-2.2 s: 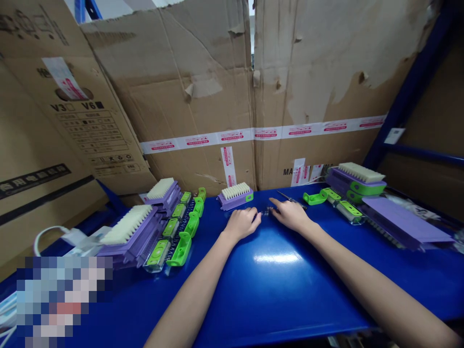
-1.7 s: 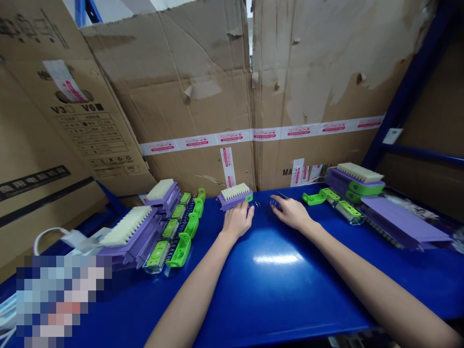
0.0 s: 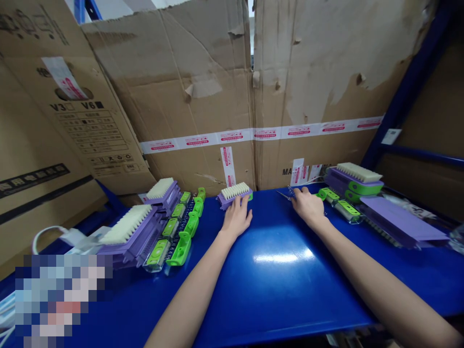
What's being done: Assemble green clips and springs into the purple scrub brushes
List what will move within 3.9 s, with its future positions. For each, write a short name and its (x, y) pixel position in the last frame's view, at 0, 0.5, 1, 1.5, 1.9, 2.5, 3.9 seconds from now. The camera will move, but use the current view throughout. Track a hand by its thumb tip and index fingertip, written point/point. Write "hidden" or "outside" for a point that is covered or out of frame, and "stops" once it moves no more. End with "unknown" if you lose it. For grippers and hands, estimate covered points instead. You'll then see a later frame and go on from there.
flat green clip: (349, 209) (348, 213) (347, 218) (316, 222) (266, 210) (261, 209) hidden
clear plastic case: (349, 214) (341, 211) (345, 221) (317, 227) (266, 212) (261, 212) (270, 203)
left hand: (250, 210)/(248, 197) (249, 210)/(248, 197) (232, 204)/(223, 194) (229, 205)/(224, 198) (236, 205)/(231, 195) (230, 203)/(225, 201) (239, 200)/(243, 199)
right hand: (293, 197)/(295, 194) (334, 197)/(336, 195) (335, 207)/(336, 202) (303, 212)/(310, 209) (268, 215)/(269, 211) (266, 212)/(265, 209) (276, 206)/(274, 193)

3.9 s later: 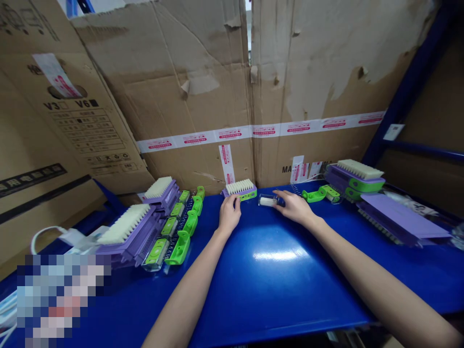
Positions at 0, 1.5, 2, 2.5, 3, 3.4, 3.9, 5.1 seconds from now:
metal coil spring: (280, 202) (263, 203) (271, 207) (271, 205) stops
small white roller: (267, 201) (276, 196) stops
left hand: (238, 199)/(242, 197) (249, 199)/(248, 203) (256, 203)/(254, 212) (252, 212)/(249, 208) (252, 207)/(257, 204) (254, 203)/(256, 201) (252, 201)/(257, 208) (257, 206)/(259, 206)
right hand: (275, 204)/(273, 191) (257, 213)/(256, 207) (255, 213)/(252, 201) (257, 208)/(257, 202) (258, 210)/(260, 204) (257, 210)/(259, 204) (257, 209)/(257, 201) (258, 206)/(259, 200)

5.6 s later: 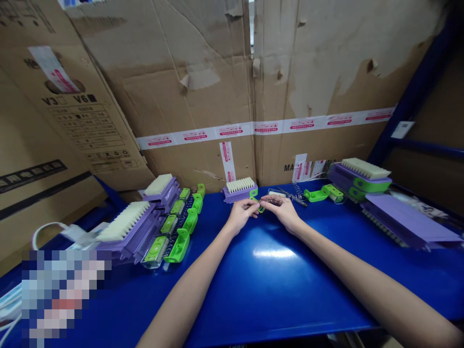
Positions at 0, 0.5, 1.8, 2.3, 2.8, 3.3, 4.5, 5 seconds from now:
metal coil spring: (275, 200) (273, 203) (271, 210) (273, 212) (267, 209) (268, 209) (269, 222) (272, 222)
left hand: (261, 204)/(259, 205) (260, 205)/(254, 197) (259, 213)/(263, 199) (257, 211)/(262, 200) (260, 212)/(263, 200) (263, 215)/(264, 200) (261, 218)/(269, 204) (264, 218)/(268, 205)
right hand: (260, 203)/(261, 199) (258, 205)/(260, 201) (258, 211)/(257, 206) (262, 213)/(257, 207) (261, 213)/(256, 205) (262, 213)/(257, 205) (264, 212)/(259, 208) (265, 213)/(259, 209)

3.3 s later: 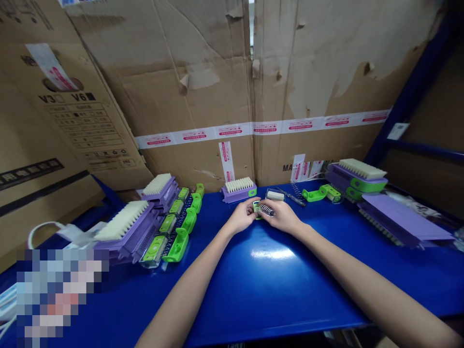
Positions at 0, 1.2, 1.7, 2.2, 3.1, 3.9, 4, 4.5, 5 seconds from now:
metal coil spring: (267, 209) (268, 222) (271, 221) (274, 217) (272, 210) (272, 200) (268, 201) (215, 181) (212, 193)
flat green clip: (257, 209) (258, 213) (258, 213) (258, 210) (255, 203) (256, 200) (249, 197) (202, 195) (199, 195)
left hand: (262, 214)/(263, 199) (260, 217)/(267, 204) (263, 218)/(267, 205) (264, 221)/(263, 202) (258, 211)/(258, 192) (259, 206)/(258, 192) (251, 199)/(250, 191) (207, 194)/(203, 192) (200, 196)/(203, 194)
right hand: (261, 213)/(255, 205) (263, 211)/(258, 208) (264, 212)/(258, 209) (259, 211)/(258, 208) (260, 208)/(255, 200) (259, 204)/(258, 198) (256, 206)/(256, 199) (260, 202)/(259, 207) (260, 201)/(259, 207)

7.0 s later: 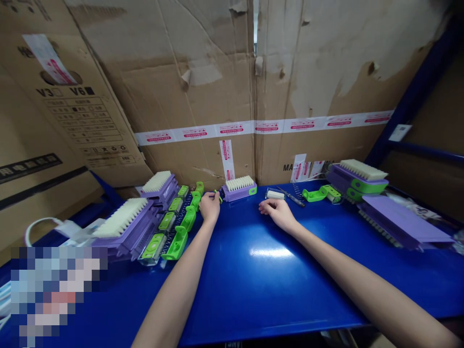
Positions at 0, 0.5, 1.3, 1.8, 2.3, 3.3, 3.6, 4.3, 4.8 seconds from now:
purple scrub brush: (240, 189) (240, 189) (240, 188) (243, 186) (256, 189) (261, 189) (260, 188) (260, 189) (255, 192)
flat green clip: (217, 196) (219, 195) (221, 191) (223, 190) (243, 192) (259, 200) (257, 198) (257, 196) (251, 196)
left hand: (217, 192)/(217, 195) (223, 196)/(221, 190) (229, 200)/(226, 199) (232, 198)/(231, 197) (239, 199)/(243, 198) (257, 206)/(256, 200) (257, 203)/(255, 199) (259, 204)/(257, 200) (254, 201)/(252, 194)
right hand: (260, 203)/(259, 208) (260, 204)/(258, 208) (260, 205)/(258, 209) (260, 205)/(257, 209) (260, 206)/(259, 192) (258, 204)/(261, 182) (258, 204)/(259, 183) (258, 203)/(261, 181) (255, 206)/(257, 183)

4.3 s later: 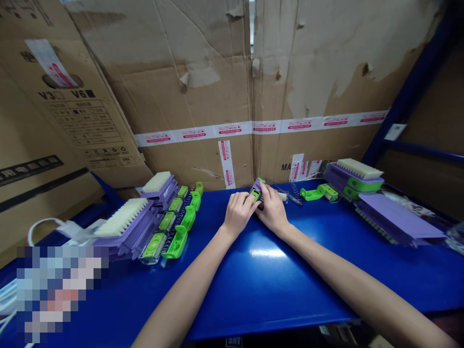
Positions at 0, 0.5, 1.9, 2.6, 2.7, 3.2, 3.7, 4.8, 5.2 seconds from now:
purple scrub brush: (257, 189) (253, 191) (238, 191) (236, 190) stops
flat green clip: (255, 195) (250, 195) (242, 195) (239, 200) (240, 201) (240, 202) (241, 201) hidden hidden
clear plastic case: (283, 195) (283, 195) (271, 198) (273, 196) (273, 198) (276, 193) (278, 194) (272, 199) (278, 202)
small white roller: (283, 196) (283, 196) (272, 198) (276, 195) (276, 195) (277, 194) (281, 194) (272, 196) (251, 198)
left hand: (258, 203)/(255, 199) (252, 200)/(251, 193) (243, 198)/(240, 190) (242, 201)/(239, 192) (243, 201)/(241, 192) (244, 201)/(242, 192) (244, 204)/(244, 192) (248, 207)/(248, 190) (247, 208)/(247, 190)
right hand: (257, 202)/(259, 181) (254, 205)/(256, 183) (273, 190)/(270, 190) (271, 196)/(273, 190) (273, 196)/(273, 194) (277, 186)/(272, 192) (277, 186)/(275, 191) (263, 195)/(266, 189) (246, 199)/(247, 184)

